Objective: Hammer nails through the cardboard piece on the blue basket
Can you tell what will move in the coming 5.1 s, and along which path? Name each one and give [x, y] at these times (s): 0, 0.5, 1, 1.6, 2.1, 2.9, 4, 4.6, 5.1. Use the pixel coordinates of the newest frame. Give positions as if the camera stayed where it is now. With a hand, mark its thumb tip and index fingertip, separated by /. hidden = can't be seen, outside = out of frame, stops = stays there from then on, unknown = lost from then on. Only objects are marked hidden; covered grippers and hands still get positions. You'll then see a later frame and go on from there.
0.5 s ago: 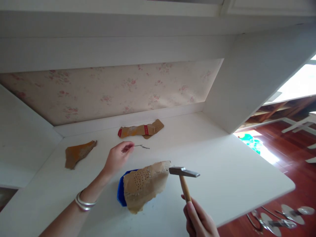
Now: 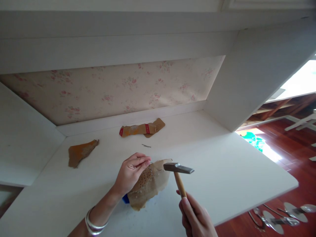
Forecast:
hammer with wooden handle: [180, 182] [179, 182] [175, 177] [171, 174] [167, 174] [164, 176] [167, 176] [165, 176] [163, 177]
left hand: [150, 162]/[153, 161] [152, 163]/[155, 161] [154, 165]/[157, 163] [152, 163]/[155, 163] [153, 164]/[156, 167] [152, 165]/[155, 170] [152, 165]/[155, 168] [152, 167]/[154, 162] [152, 169]/[151, 153]
right hand: [183, 197]/[175, 194] [182, 196]/[174, 195] [177, 190]/[168, 187] [173, 187]/[167, 184] [170, 187]/[162, 185] [166, 188]/[161, 188] [169, 188]/[164, 189] [167, 188]/[162, 190] [166, 190]/[162, 190]

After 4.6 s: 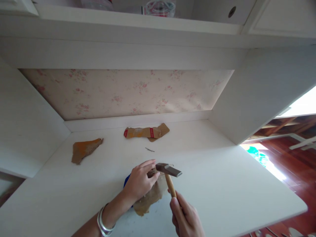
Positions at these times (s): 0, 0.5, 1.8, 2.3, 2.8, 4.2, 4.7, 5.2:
hammer with wooden handle: [170, 183] [168, 184] [162, 182] [186, 161] [181, 161] [181, 160] [184, 168] [179, 175]
thin metal nail: [148, 149] [148, 149] [148, 149] [148, 149] [148, 149] [136, 145] [156, 169] [156, 170]
left hand: [157, 172]/[159, 167] [157, 174]/[157, 158] [154, 175]/[156, 157] [143, 172]/[146, 177] [109, 194]/[108, 206] [135, 149]/[138, 145] [157, 169]/[158, 174] [156, 171]/[159, 177]
right hand: [173, 196]/[166, 198] [172, 198]/[166, 197] [167, 199]/[163, 196] [190, 173]/[189, 170] [186, 170]/[184, 171] [187, 169]/[185, 169] [185, 179]/[184, 177] [183, 188]/[178, 183]

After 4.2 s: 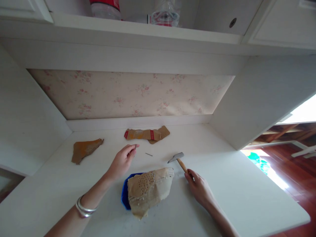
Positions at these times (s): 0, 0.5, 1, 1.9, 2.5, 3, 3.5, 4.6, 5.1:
hammer with wooden handle: [181, 164] [184, 172] [179, 179] [169, 183] [169, 184] stops
thin metal nail: [137, 146] [156, 171] [156, 173] [156, 174] stops
left hand: [136, 150]/[138, 146] [157, 172]/[157, 177] [156, 174]/[158, 180] [157, 175]/[158, 185] [156, 177]/[160, 182] [157, 177]/[160, 182] [157, 177]/[159, 183] [157, 176]/[156, 187] [156, 177]/[158, 187]
right hand: [187, 173]/[184, 173] [185, 184]/[184, 181] [183, 192]/[178, 187] [176, 198]/[166, 198] unknown

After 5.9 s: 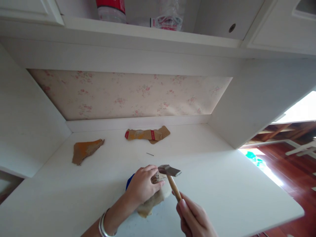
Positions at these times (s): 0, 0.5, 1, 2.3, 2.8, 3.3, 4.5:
hammer with wooden handle: [173, 184] [168, 182] [165, 180] hidden hidden hidden [184, 181]
thin metal nail: [150, 154] [150, 154] [150, 154] [150, 154] [153, 154] [158, 161] hidden
left hand: [162, 181]/[162, 173] [162, 182]/[161, 175] [162, 182]/[160, 177] [146, 153]/[148, 152] [153, 154]/[153, 157] [159, 156]/[161, 152] [160, 171]/[164, 166]
right hand: [181, 197]/[171, 202] [177, 196]/[173, 207] [172, 190]/[175, 205] unknown

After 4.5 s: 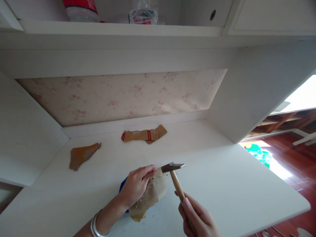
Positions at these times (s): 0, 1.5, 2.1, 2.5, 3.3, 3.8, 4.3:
hammer with wooden handle: [176, 182] [165, 180] [166, 177] [164, 179] stops
left hand: [153, 173]/[157, 168] [153, 172]/[155, 180] [154, 172]/[157, 178] [152, 172]/[157, 178] [153, 172]/[156, 179] stops
right hand: [183, 196]/[172, 198] [172, 194]/[164, 197] [171, 192]/[163, 193] [171, 193]/[163, 195] [169, 193]/[162, 197] [169, 192]/[163, 196] [171, 197]/[163, 197]

